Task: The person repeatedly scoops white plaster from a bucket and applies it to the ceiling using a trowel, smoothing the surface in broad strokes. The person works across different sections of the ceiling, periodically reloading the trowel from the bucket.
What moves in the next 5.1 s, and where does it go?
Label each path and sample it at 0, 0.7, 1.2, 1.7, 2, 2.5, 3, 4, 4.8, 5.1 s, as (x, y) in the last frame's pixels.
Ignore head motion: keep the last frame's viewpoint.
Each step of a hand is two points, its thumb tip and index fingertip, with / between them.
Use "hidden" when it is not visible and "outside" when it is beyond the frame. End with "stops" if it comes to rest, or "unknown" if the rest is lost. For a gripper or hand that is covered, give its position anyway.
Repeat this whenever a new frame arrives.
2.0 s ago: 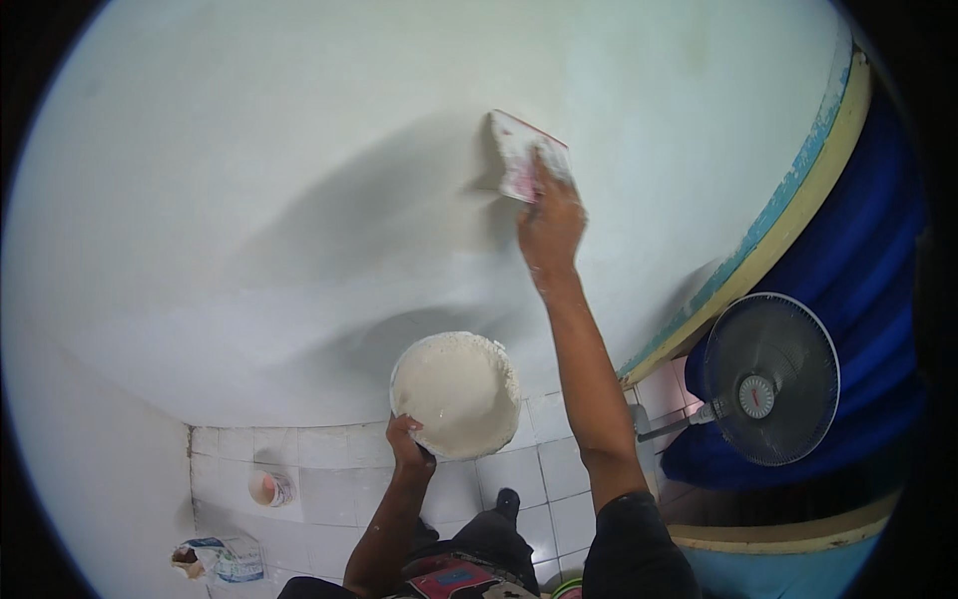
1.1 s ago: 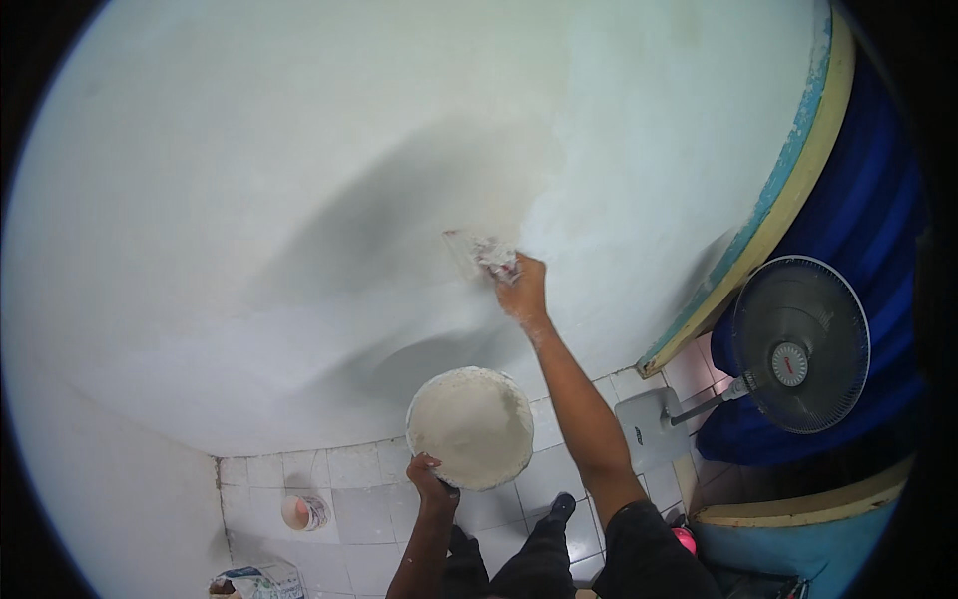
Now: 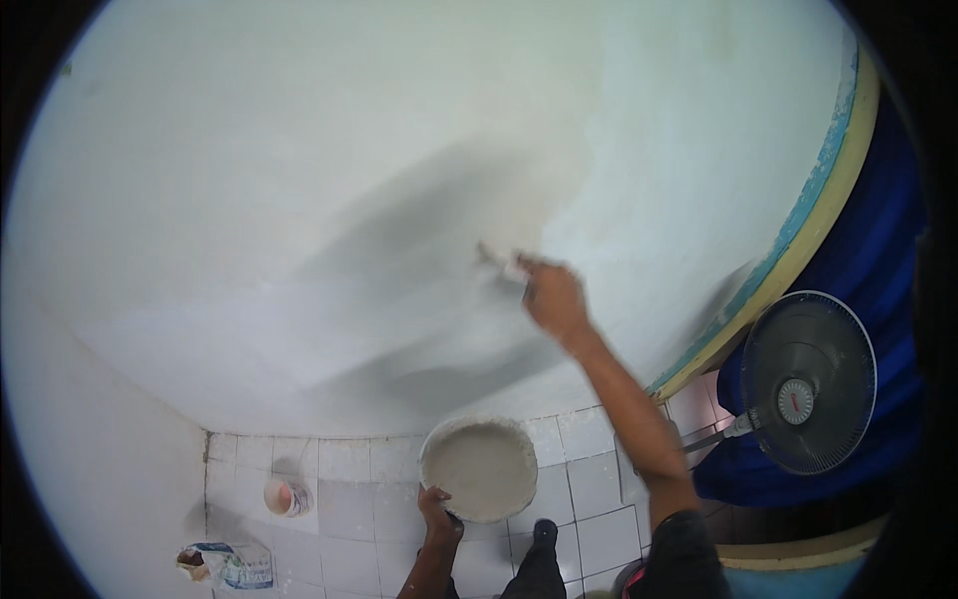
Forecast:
plaster-covered red trowel: (509, 270) (491, 306) (480, 448) (482, 444) (475, 455) (524, 253) (487, 316) (499, 311) (616, 221) (511, 222)
bucket of white plaster: (477, 469) (475, 458) (483, 455) (483, 448) (480, 447) (468, 440) (454, 454) (475, 452) (470, 459) (478, 460)
left hand: (442, 494)/(442, 474) (439, 487)/(442, 481) (448, 486)/(442, 451) (445, 482)/(442, 449) (442, 483)/(439, 452) (431, 472)/(432, 450) (421, 482)/(422, 471) (437, 478)/(444, 464) (431, 481)/(437, 462) (441, 481)/(445, 463)
right hand: (531, 280)/(517, 251) (505, 332)/(500, 310) (496, 474)/(493, 451) (495, 466)/(493, 447) (494, 469)/(489, 451) (518, 291)/(523, 252) (489, 319)/(482, 294) (498, 335)/(494, 298) (601, 247)/(607, 215) (503, 250)/(503, 211)

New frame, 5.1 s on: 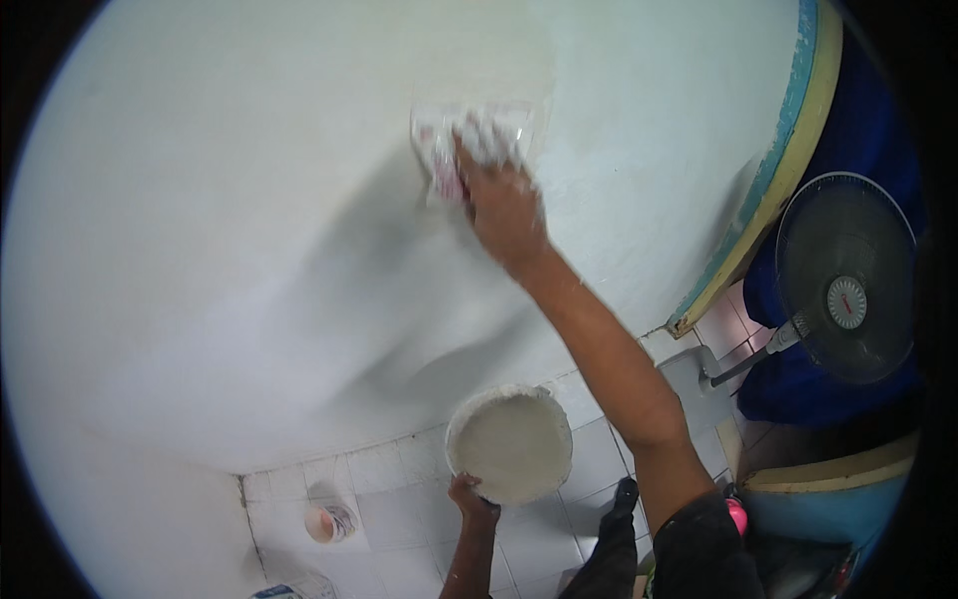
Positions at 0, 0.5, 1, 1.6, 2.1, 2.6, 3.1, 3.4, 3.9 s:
plaster-covered red trowel: (469, 147) (408, 215) (535, 28) (496, 197) (497, 168) (483, 421) (392, 448) (382, 440) (370, 429)
bucket of white plaster: (509, 445) (501, 460) (518, 455) (506, 472) (524, 430) (485, 438) (413, 458) (398, 440) (412, 422)
left hand: (472, 479)/(472, 456) (469, 493)/(467, 482) (484, 485)/(481, 468) (474, 503)/(467, 483) (492, 471)/(483, 445) (455, 478)/(445, 446) (370, 497)/(372, 452) (355, 482)/(352, 439) (373, 473)/(374, 440)
right hand: (469, 185)/(453, 135) (419, 232)/(418, 203) (527, 72)/(517, 13) (508, 214)/(468, 179) (503, 192)/(482, 156) (500, 450)/(496, 422) (420, 489)/(411, 456) (407, 468)/(388, 424) (398, 451)/(375, 417)

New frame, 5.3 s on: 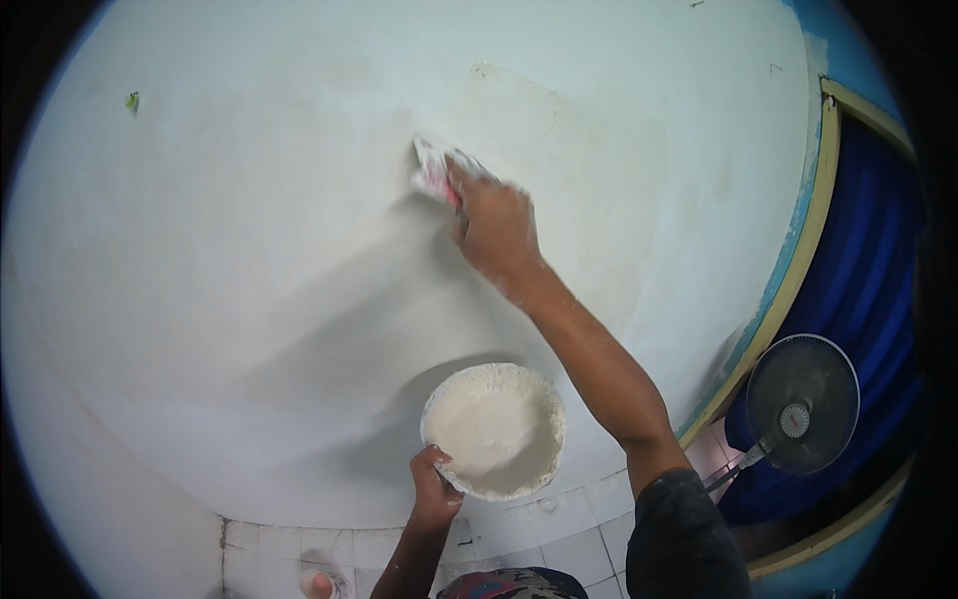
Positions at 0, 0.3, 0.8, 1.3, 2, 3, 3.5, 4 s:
plaster-covered red trowel: (445, 169) (435, 62) (501, 12) (448, 216) (509, 183) (473, 18) (587, 5) (418, 49)
right hand: (463, 201)/(448, 158) (446, 62)/(455, 59) (495, 15)/outside (466, 218)/(443, 198) (548, 203)/(508, 159) (471, 17)/(480, 24) (587, 3)/(594, 0) (437, 65)/(421, 48)

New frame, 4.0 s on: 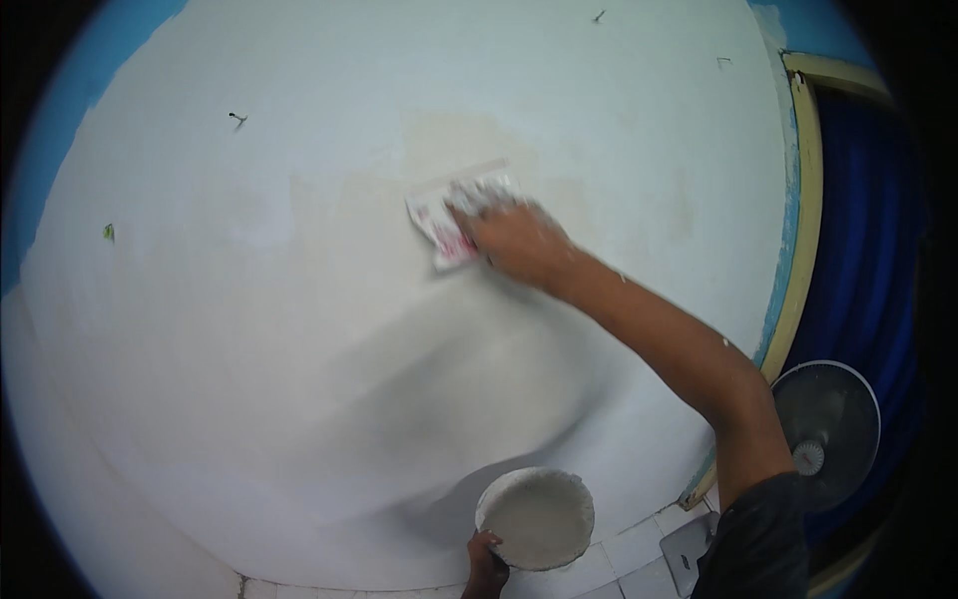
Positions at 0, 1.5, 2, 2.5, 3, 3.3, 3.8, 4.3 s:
plaster-covered red trowel: (458, 213) (558, 135) (482, 65) (537, 163) (567, 317) (579, 491) (528, 556) (519, 526)
bucket of white plaster: (534, 518) (544, 535) (550, 532) (537, 530) (545, 523) (547, 535) (538, 544) (532, 542)
left hand: (492, 537)/(501, 521) (500, 552)/(503, 537) (512, 549)/(512, 535) (498, 552)/(498, 538) (506, 551)/(504, 528) (507, 556)/(515, 535) (501, 568)/(505, 550) (501, 572)/(493, 550)
right hand: (476, 230)/(459, 210) (551, 140)/(552, 134) (528, 81)/(504, 57) (563, 171)/(522, 152) (592, 334)/(567, 301) (586, 497)/(570, 489) (548, 558)/(533, 542) (543, 541)/(532, 526)

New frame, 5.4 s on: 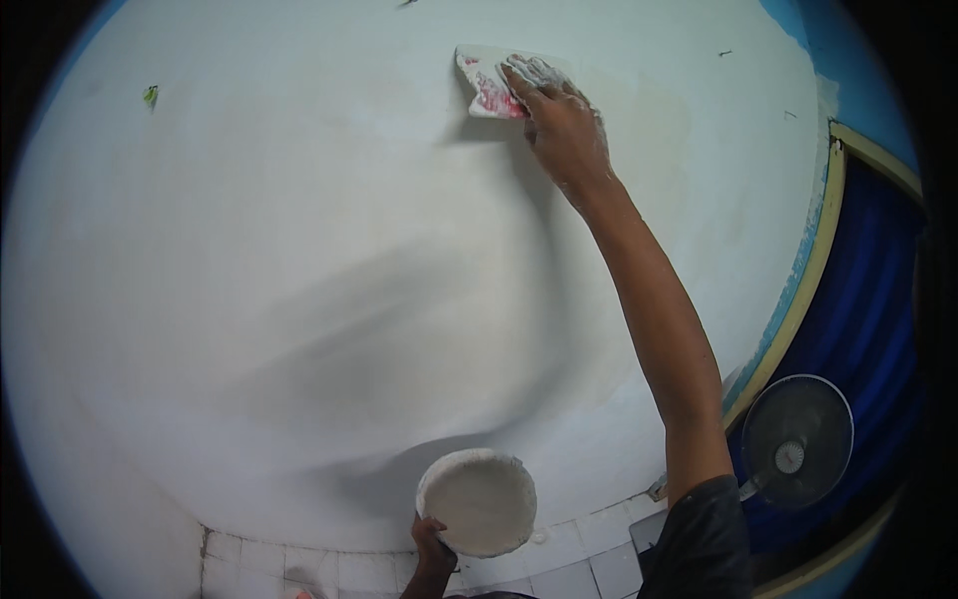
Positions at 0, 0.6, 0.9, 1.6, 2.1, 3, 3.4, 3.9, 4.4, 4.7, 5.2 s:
plaster-covered red trowel: (503, 81) (481, 132) (542, 102) (511, 168) (525, 65) (624, 57) (515, 91) (471, 73) (423, 208) (346, 178) (551, 21)
bucket of white plaster: (476, 502) (469, 506) (463, 511) (472, 519) (478, 520) (478, 514) (483, 524) (478, 526) (442, 520) stops
left hand: (435, 526)/(442, 505) (431, 527)/(431, 504) (430, 528)/(429, 512) (437, 533)/(437, 517) (439, 536)/(441, 517) (444, 533)/(443, 516) (449, 538)/(448, 520) (443, 539)/(441, 520) (408, 535)/(406, 517) stops
right hand: (541, 121)/(512, 76) (492, 158)/(499, 151) (551, 101)/(567, 100) (541, 188)/(513, 151) (551, 105)/(524, 47) (619, 58)/(622, 53) (553, 112)/(532, 89) (512, 94)/(486, 66) (443, 238)/(422, 188) (365, 189)/(373, 183) (561, 29)/(562, 14)

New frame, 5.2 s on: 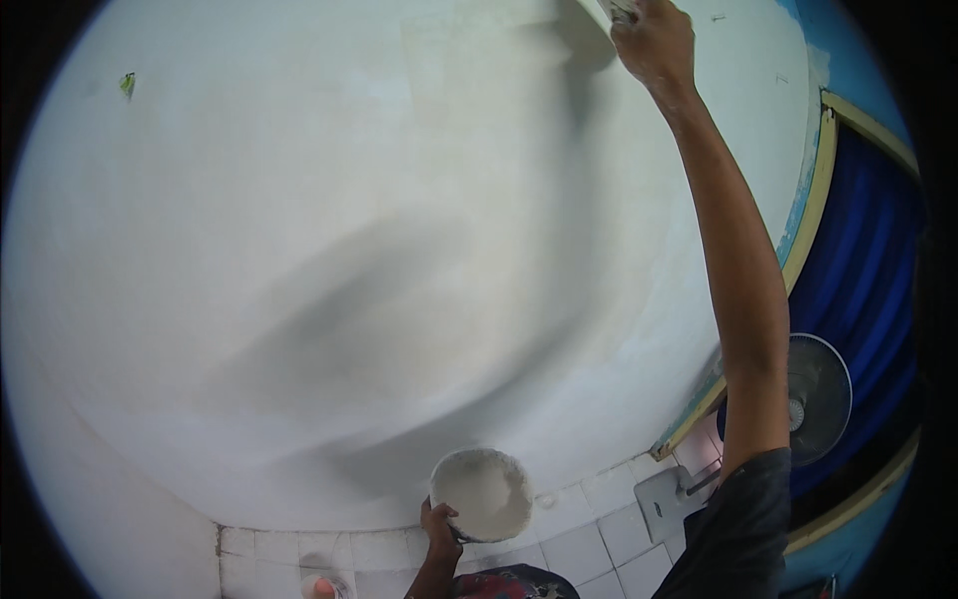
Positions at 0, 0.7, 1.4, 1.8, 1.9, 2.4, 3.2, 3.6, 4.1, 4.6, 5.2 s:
plaster-covered red trowel: (611, 12) (454, 114) (416, 92) (492, 31) (576, 16) (467, 140) (416, 176) (444, 33) (595, 46) (402, 149) (478, 17)
bucket of white plaster: (481, 494) (493, 487) (440, 520) (449, 517) (455, 512) (472, 501) (460, 488) (468, 479) (465, 480) (468, 488) (480, 483)
left hand: (452, 512)/(444, 494) (464, 504)/(451, 484) (406, 529)/(402, 515) (419, 527)/(415, 514) (427, 525)/(420, 507) (442, 516)/(437, 503) (425, 508)/(427, 487) (425, 497)/(424, 479) (428, 489)/(430, 473) (431, 501)/(429, 482) (445, 499)/(441, 481)
right hand: (621, 21)/(620, 6) (484, 141)/(454, 86) (417, 114)/(426, 104) (504, 35)/(516, 27) (580, 19)/(588, 12) (498, 163)/(481, 120) (447, 174)/(420, 131) (432, 40)/(443, 43) (595, 52)/(601, 44) (413, 174)/(398, 139) (508, 49)/(484, 16)

